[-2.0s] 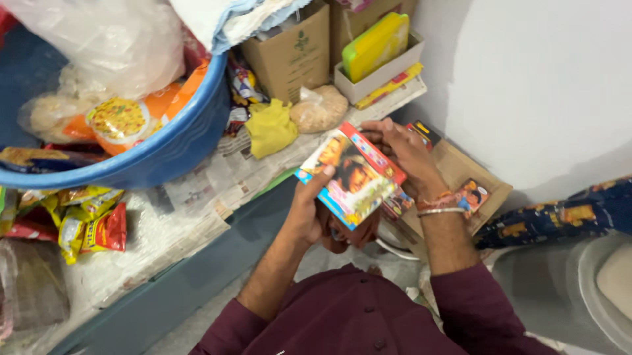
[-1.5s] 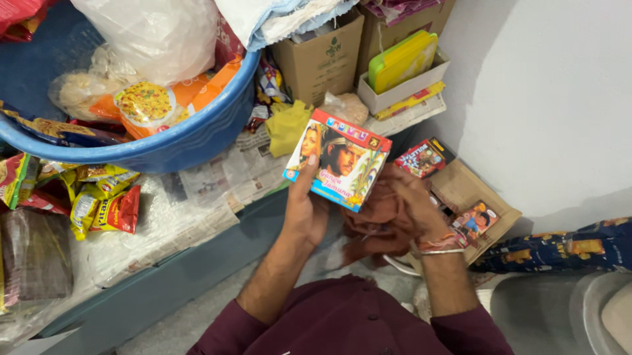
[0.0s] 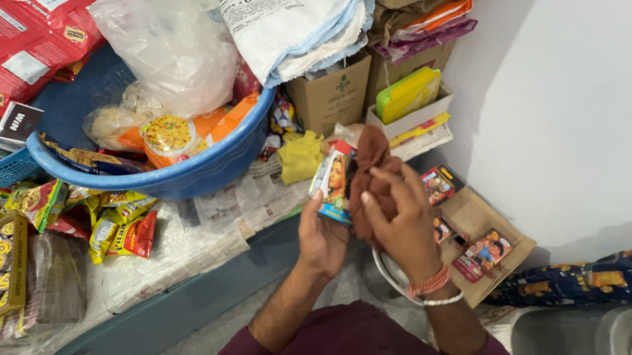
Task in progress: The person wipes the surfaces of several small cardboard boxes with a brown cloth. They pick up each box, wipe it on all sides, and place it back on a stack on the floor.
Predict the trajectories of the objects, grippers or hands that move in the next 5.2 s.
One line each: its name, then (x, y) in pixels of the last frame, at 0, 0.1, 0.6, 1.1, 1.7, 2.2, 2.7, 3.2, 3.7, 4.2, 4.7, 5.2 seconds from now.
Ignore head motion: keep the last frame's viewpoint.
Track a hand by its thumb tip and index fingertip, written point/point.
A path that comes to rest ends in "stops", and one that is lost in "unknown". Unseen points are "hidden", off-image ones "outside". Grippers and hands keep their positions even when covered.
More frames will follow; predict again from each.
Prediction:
colorful red-and-blue box with two faces: (342, 183) (333, 178) (347, 188) (326, 173) (355, 180) (354, 197) (340, 201) (327, 178) (349, 168) (363, 155) (380, 159) (391, 154)
brown cloth: (373, 182) (358, 191) (376, 162) (360, 175) (365, 157) (397, 191) (409, 220) (366, 241) (389, 230) (390, 216) (396, 229) (379, 239)
left hand: (317, 191)/(338, 171) (317, 189)/(344, 171) (335, 196)/(354, 174) (314, 178)/(333, 163) (337, 176)/(368, 161) (362, 212)/(362, 180) (328, 194)/(334, 171) (308, 177)/(312, 161) (333, 183)/(328, 158) (342, 173)/(342, 160) (357, 178)/(352, 163) (369, 182)/(358, 178)
right hand: (364, 198)/(373, 171) (350, 212)/(357, 184) (366, 173)/(377, 149) (354, 196)/(364, 172) (355, 197)/(357, 171) (384, 157)/(379, 147) (390, 185)/(380, 182) (385, 192)/(368, 190) (385, 188)/(382, 180) (420, 172)/(415, 161) (411, 179)/(410, 166) (425, 192)/(387, 187)

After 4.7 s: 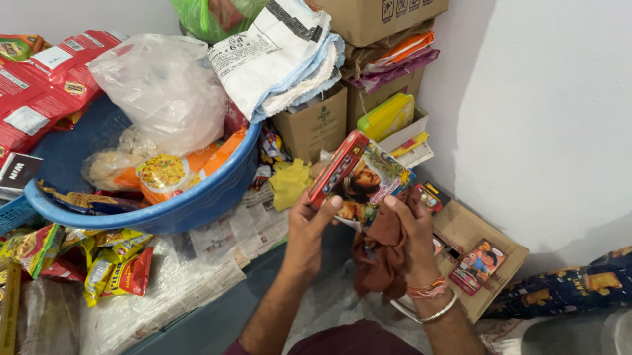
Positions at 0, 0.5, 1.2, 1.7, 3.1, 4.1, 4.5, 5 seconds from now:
colorful red-and-blue box with two faces: (362, 181) (371, 176) (363, 183) (399, 228) (437, 276) (474, 221) (451, 230) (451, 231)
brown cloth: (383, 248) (369, 259) (393, 253) (384, 273) (408, 291) (408, 288) (403, 299) (399, 298)
left hand: (340, 200)/(337, 186) (352, 204)/(342, 200) (354, 210)/(353, 202) (364, 225)/(374, 230) (422, 244)/(427, 252) (400, 260)/(400, 262) (392, 271)/(393, 272) (384, 272)/(386, 275)
right hand: (392, 199)/(392, 186) (410, 210)/(373, 207) (413, 225)/(388, 216) (420, 214)/(395, 202) (481, 276)/(474, 269) (495, 208)/(509, 209) (468, 211)/(473, 209) (446, 233)/(444, 230)

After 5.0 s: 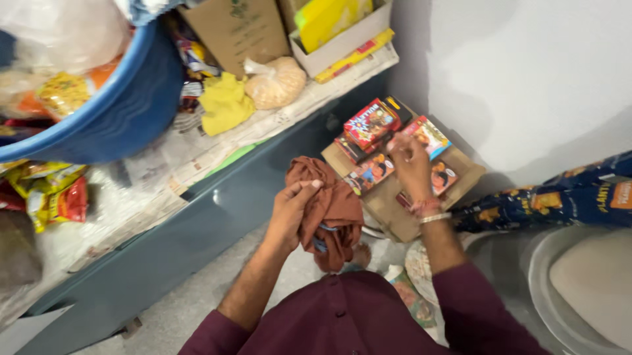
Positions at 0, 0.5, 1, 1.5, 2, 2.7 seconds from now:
brown cloth: (328, 209) (229, 225) (117, 309) (64, 302) (41, 246) outside
left hand: (314, 184)/(318, 187) (188, 230)/(200, 221) (88, 322)/(101, 289) (41, 319)/(45, 290) (19, 257)/(24, 236) outside
right hand: (395, 143)/(395, 141) (277, 213)/(266, 209) (131, 293)/(134, 265) (76, 304)/(86, 264) (52, 248)/(55, 223) outside

